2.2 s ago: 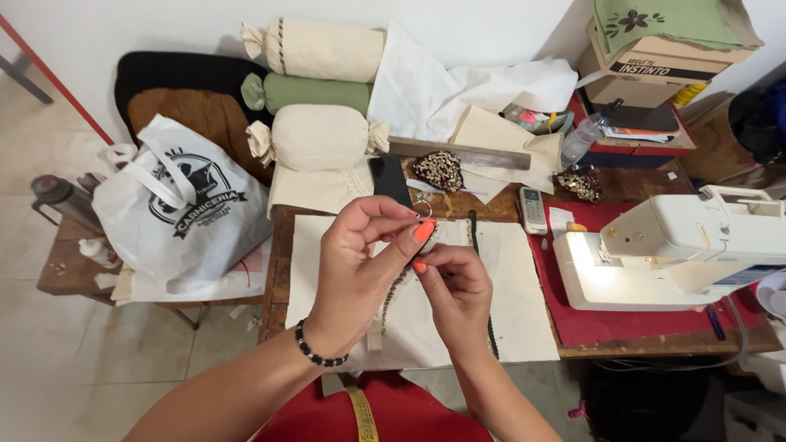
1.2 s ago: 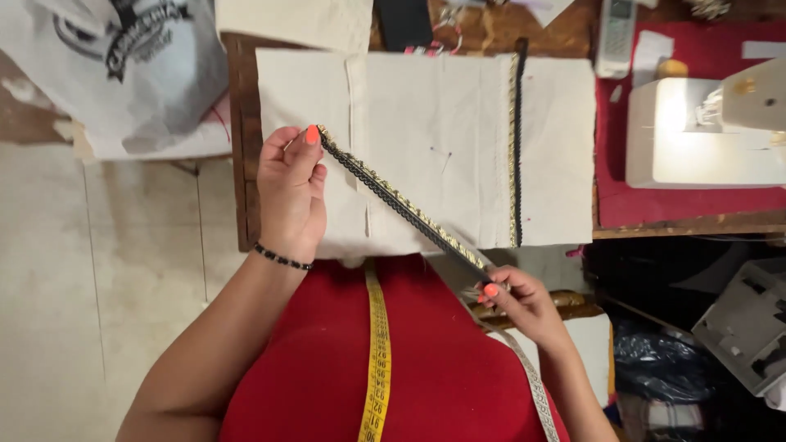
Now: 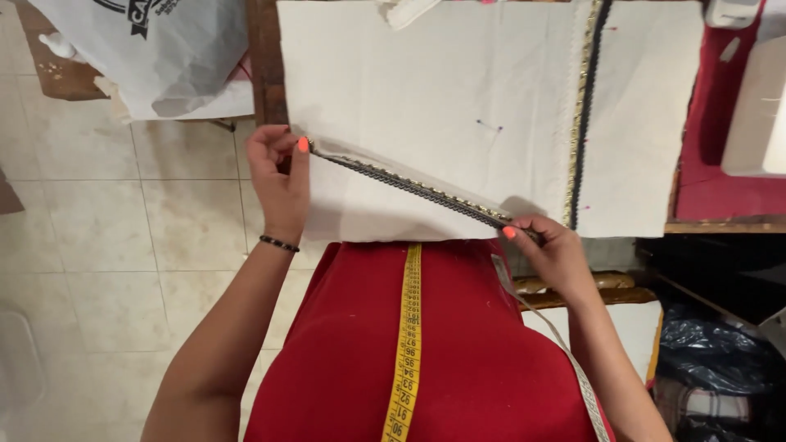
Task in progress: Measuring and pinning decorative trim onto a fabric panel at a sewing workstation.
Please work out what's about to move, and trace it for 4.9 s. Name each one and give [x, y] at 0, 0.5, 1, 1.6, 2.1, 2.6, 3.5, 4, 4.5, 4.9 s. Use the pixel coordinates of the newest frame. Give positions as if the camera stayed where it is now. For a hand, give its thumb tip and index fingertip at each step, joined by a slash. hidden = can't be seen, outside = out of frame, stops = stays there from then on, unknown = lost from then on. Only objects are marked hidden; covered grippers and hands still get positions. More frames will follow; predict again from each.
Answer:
black lace trim: [415, 192] [401, 186] [404, 188] [398, 178] [393, 175] [385, 181] [389, 186] [395, 190] [400, 184] [401, 183]
gold braided trim: [427, 189] [404, 181] [409, 181] [397, 160] [396, 158] [385, 155] [395, 160] [391, 160] [399, 165] [398, 166]
left hand: [303, 142]/[281, 130] [305, 150]/[291, 133] [329, 202]/[328, 160] [334, 202]/[328, 156] [331, 202]/[323, 156] [325, 200]/[316, 153] [350, 218]/[340, 159] [356, 220]/[341, 160] [365, 222]/[352, 164] [371, 220]/[362, 166]
right hand: [509, 236]/[510, 232] [506, 225]/[510, 219] [513, 219]/[515, 213] [354, 172]/[358, 161] [350, 169]/[353, 162] [371, 184]/[374, 177] [376, 183]/[384, 180] [403, 195]/[408, 193] [412, 187]/[420, 186] [411, 188]/[422, 183]

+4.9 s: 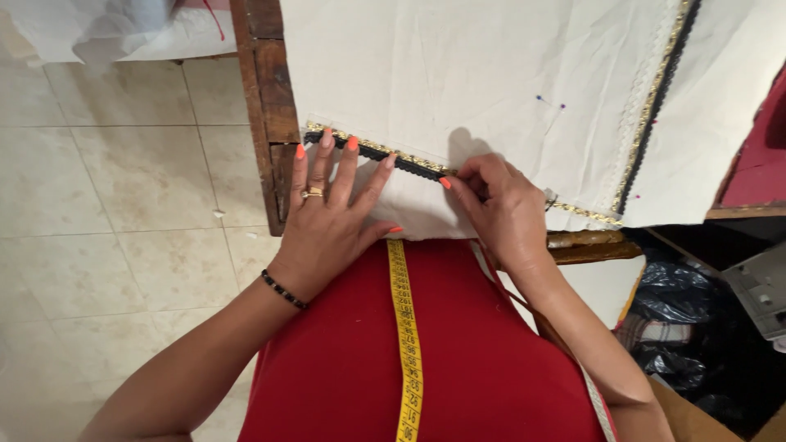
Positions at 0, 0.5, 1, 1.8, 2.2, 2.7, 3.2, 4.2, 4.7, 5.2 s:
black lace trim: [440, 177] [446, 181] [446, 182] [441, 181] [451, 186] [441, 181] [419, 170] [449, 181] stops
gold braided trim: [454, 172] [460, 180] [460, 180] [460, 180] [473, 180] [472, 179] [484, 183] [467, 175] stops
blue-headed pin: [545, 102] [540, 101] [543, 94] [446, 138] [379, 142] [372, 144] [364, 145] [350, 146] [345, 146] [342, 146]
left hand: [403, 222]/[395, 160] [398, 223]/[394, 164] [399, 223]/[391, 161] [402, 224]/[391, 162] [350, 169]/[357, 150] [330, 139]/[330, 119] [331, 142]/[323, 135] [330, 146]/[334, 137] [328, 146]/[332, 137] [325, 150]/[329, 136]
right hand: [448, 180]/[462, 174] [532, 102]/[545, 95] [550, 92]/[560, 96] [453, 143]/[452, 128] [396, 141]/[397, 138] [384, 148]/[390, 148] [409, 159]/[402, 153] [359, 152]/[361, 148] [359, 158]/[359, 158] [359, 158]/[359, 157]

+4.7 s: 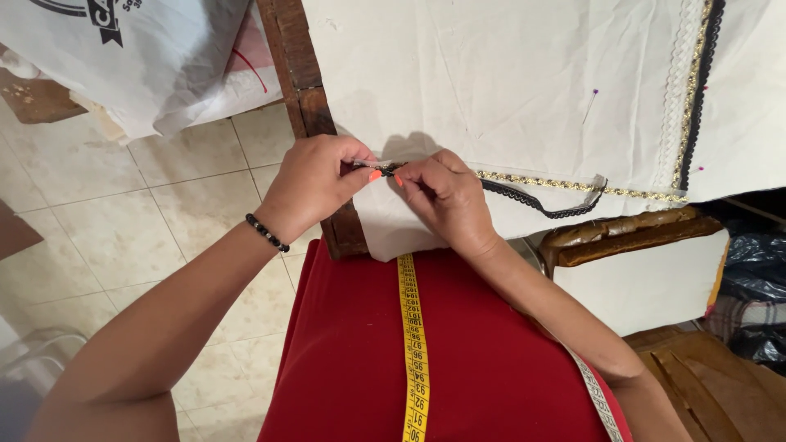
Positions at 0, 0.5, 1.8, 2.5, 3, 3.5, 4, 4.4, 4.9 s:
black lace trim: [485, 185] [484, 185] [483, 184] [489, 183] [492, 181] [444, 173] [464, 179] stops
gold braided trim: [508, 178] [508, 177] [507, 177] [509, 176] [510, 176] [514, 179] [488, 174] stops
left hand: [372, 172]/[373, 163] [369, 176]/[371, 162] [377, 176]/[379, 170] [373, 175]/[380, 172] [377, 180]/[386, 179] [360, 164]/[365, 151] [392, 196]/[405, 178] [432, 233]/[421, 177] [436, 230]/[421, 172]
right hand: [401, 178]/[400, 178] [401, 178]/[400, 177] [399, 176]/[397, 176] [398, 177]/[400, 177] [397, 181]/[403, 173] [426, 183]/[433, 157] [477, 192]/[483, 177] [479, 191]/[484, 185] [482, 196]/[490, 183]

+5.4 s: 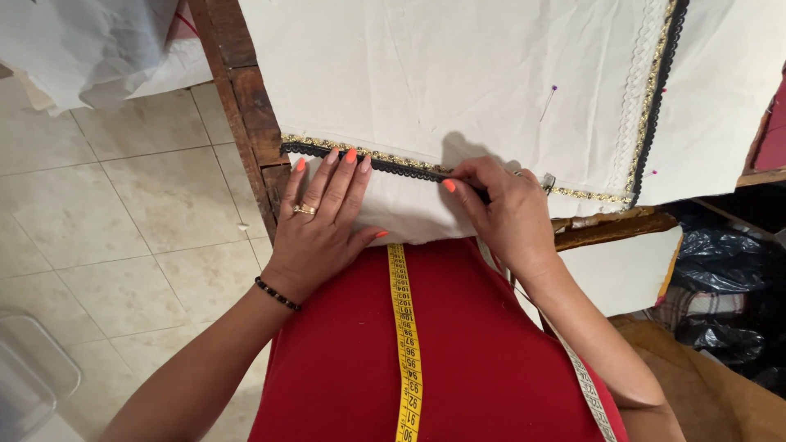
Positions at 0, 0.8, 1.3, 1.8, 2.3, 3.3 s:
black lace trim: [420, 173] [428, 176] [433, 177] stops
purple-headed pin: [549, 99] [549, 99] [549, 99] [549, 99] [547, 106] [447, 173]
left hand: [391, 227]/[370, 164] [440, 248]/[425, 185] [445, 241]/[425, 178] [447, 238]/[429, 178] [445, 234]/[430, 178] [439, 237]/[423, 176]
right hand: [451, 185]/[458, 179] [455, 181]/[463, 181] [460, 184]/[468, 181] [474, 183]/[483, 181] [561, 109]/[553, 104] [454, 179]/[458, 172]

